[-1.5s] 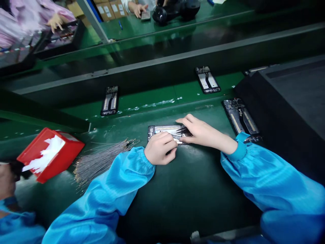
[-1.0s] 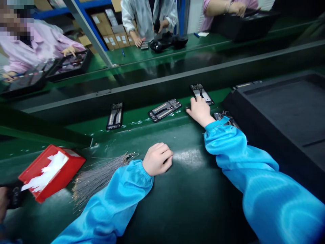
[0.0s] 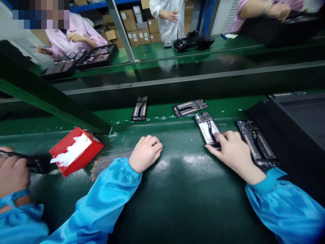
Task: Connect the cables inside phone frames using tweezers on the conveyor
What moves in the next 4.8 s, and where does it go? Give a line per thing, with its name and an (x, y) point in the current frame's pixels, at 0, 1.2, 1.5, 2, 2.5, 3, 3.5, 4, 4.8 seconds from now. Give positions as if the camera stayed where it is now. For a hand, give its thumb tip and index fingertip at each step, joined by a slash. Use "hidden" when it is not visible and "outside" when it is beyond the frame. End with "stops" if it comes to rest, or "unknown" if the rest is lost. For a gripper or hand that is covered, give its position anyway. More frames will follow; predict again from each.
open phone frame: (208, 130) (203, 143) (203, 143) (203, 143) (205, 144) (194, 148) (189, 150) stops
black tweezers: hidden (197, 144) (197, 144) (197, 144) (195, 153) (225, 145) (229, 159) stops
thin gray coaxial cable: hidden (180, 150) (180, 151) (180, 151) (179, 152) (194, 175) (198, 159) stops
left hand: (162, 148)/(161, 150) (179, 152)/(176, 155) (180, 152)/(176, 156) (180, 152)/(176, 156) (177, 151)/(175, 152) (187, 164)/(183, 165) (195, 163)/(192, 164) stops
right hand: (207, 147)/(215, 137) (188, 147)/(188, 147) (188, 147)/(188, 147) (188, 148)/(187, 147) (190, 153)/(188, 153) (215, 146)/(215, 149) (216, 160)/(218, 159) (214, 160)/(215, 158) (214, 160)/(215, 160)

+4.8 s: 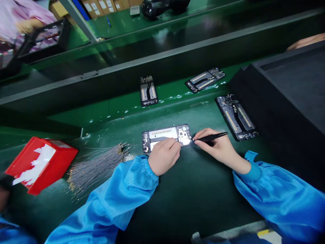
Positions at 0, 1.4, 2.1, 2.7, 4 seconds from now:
black tweezers: (210, 138) (191, 134) (189, 134) (186, 134) (181, 134)
left hand: (179, 148)/(178, 149) (179, 150)/(186, 147) (173, 149)/(181, 147) (173, 150)/(181, 148) (172, 146)/(174, 148)
right hand: (197, 142)/(198, 141) (190, 140)/(179, 128) (190, 141)/(178, 127) (189, 143)/(176, 128) (181, 144)/(174, 131)

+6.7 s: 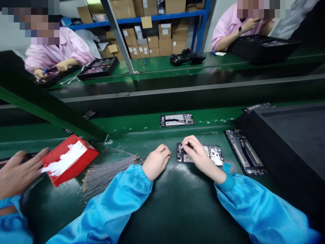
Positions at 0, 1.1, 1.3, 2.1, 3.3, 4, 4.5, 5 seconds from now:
open phone frame: (200, 154) (199, 153) (199, 154) (198, 154) (183, 153) stops
black tweezers: hidden (191, 147) (192, 147) (225, 144) (218, 164) (216, 175) (202, 158) (202, 159)
thin gray coaxial cable: (172, 156) (177, 154) (177, 155) (172, 159) (197, 168) (197, 168) hidden hidden
left hand: (168, 156)/(171, 156) (175, 156)/(174, 159) (175, 156)/(174, 159) (171, 156)/(172, 156) (192, 168)/(191, 169) (192, 169)/(190, 170) (193, 163)/(190, 166) (192, 170)/(196, 169)
right hand: (185, 147)/(183, 151) (183, 152)/(184, 149) (183, 152)/(184, 149) (215, 144)/(215, 146) (207, 166)/(206, 165) (205, 174)/(203, 172) (201, 163)/(194, 146) (201, 165)/(193, 148)

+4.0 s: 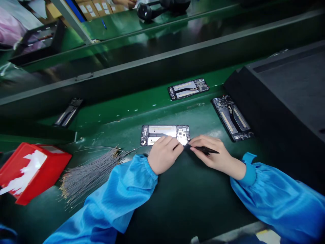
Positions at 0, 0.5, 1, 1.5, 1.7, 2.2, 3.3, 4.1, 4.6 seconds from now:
black tweezers: (203, 149) (189, 135) (189, 135) (188, 135) (187, 135) (184, 134) (181, 131) (178, 131) (177, 131)
left hand: (180, 147)/(178, 149) (180, 142)/(177, 144) (180, 149)/(184, 147) (178, 149)/(183, 146) (178, 148)/(184, 146) (179, 151)/(183, 147) (169, 148)/(177, 147) (169, 149)/(175, 150) (167, 144)/(172, 145)
right hand: (193, 150)/(191, 149) (188, 140)/(179, 124) (189, 142)/(178, 126) (189, 142)/(177, 124) (189, 142)/(177, 124) (188, 142)/(175, 125) (183, 144)/(175, 124) (180, 142)/(171, 128) (177, 143)/(171, 128)

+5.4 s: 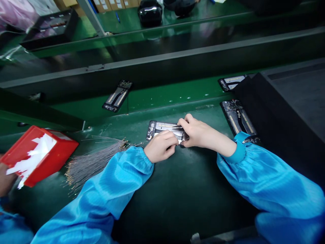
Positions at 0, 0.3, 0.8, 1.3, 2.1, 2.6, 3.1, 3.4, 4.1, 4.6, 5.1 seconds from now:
open phone frame: (169, 133) (173, 133) (176, 137) (173, 137) (185, 89) (202, 88) (208, 67) stops
open phone frame: (117, 96) (117, 96) (117, 96) (117, 96) (117, 96) (117, 96) (117, 96) (153, 87) (204, 147) (203, 140) (188, 134)
black tweezers: (180, 129) (183, 130) (177, 132) (174, 134) (195, 133) (177, 129) (180, 127) (182, 127) (168, 150) (175, 145) (185, 132)
left hand: (174, 145)/(178, 148) (164, 146)/(168, 130) (168, 154)/(167, 128) (165, 151)/(164, 129) (173, 106)/(166, 95) (179, 99)/(177, 87) (173, 96)/(171, 85) (147, 98)/(137, 90) (146, 139)/(146, 128) (161, 136)/(162, 139) (166, 138)/(170, 138)
right hand: (184, 141)/(180, 128) (183, 140)/(179, 127) (170, 135)/(167, 137) (167, 140)/(164, 139) (186, 135)/(185, 135) (173, 134)/(172, 135) (175, 133)/(173, 134) (177, 131)/(176, 134) (169, 156)/(169, 147) (178, 145)/(176, 143) (175, 135)/(172, 137)

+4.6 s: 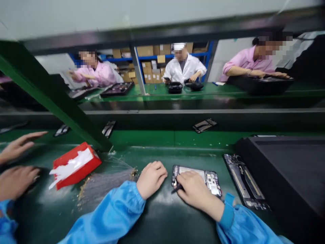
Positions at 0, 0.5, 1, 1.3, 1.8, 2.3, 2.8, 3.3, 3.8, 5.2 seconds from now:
open phone frame: (197, 182) (194, 179) (194, 179) (194, 179) (194, 178) (195, 179) (193, 179) (175, 175) stops
black tweezers: (177, 188) (187, 175) (189, 172) (188, 172) (188, 172) (183, 179) (220, 174) (211, 190) (214, 194) (213, 190)
thin gray coaxial cable: hidden (171, 177) (173, 177) (173, 177) (174, 177) (172, 179) (183, 218) (189, 193) (173, 186) (189, 193)
left hand: (165, 174)/(166, 178) (169, 177)/(173, 178) (172, 177)/(171, 179) (172, 177)/(171, 179) (172, 177)/(171, 179) (171, 178)/(171, 179) (179, 195)/(175, 198) (185, 194)/(181, 197) (158, 172)/(159, 174) (186, 193)/(183, 194)
right hand: (180, 189)/(178, 187) (177, 176)/(175, 177) (179, 174)/(178, 173) (179, 174)/(177, 174) (179, 175)/(177, 174) (176, 179)/(173, 180) (214, 176)/(213, 179) (201, 192)/(198, 189) (201, 193)/(202, 194) (200, 192)/(201, 192)

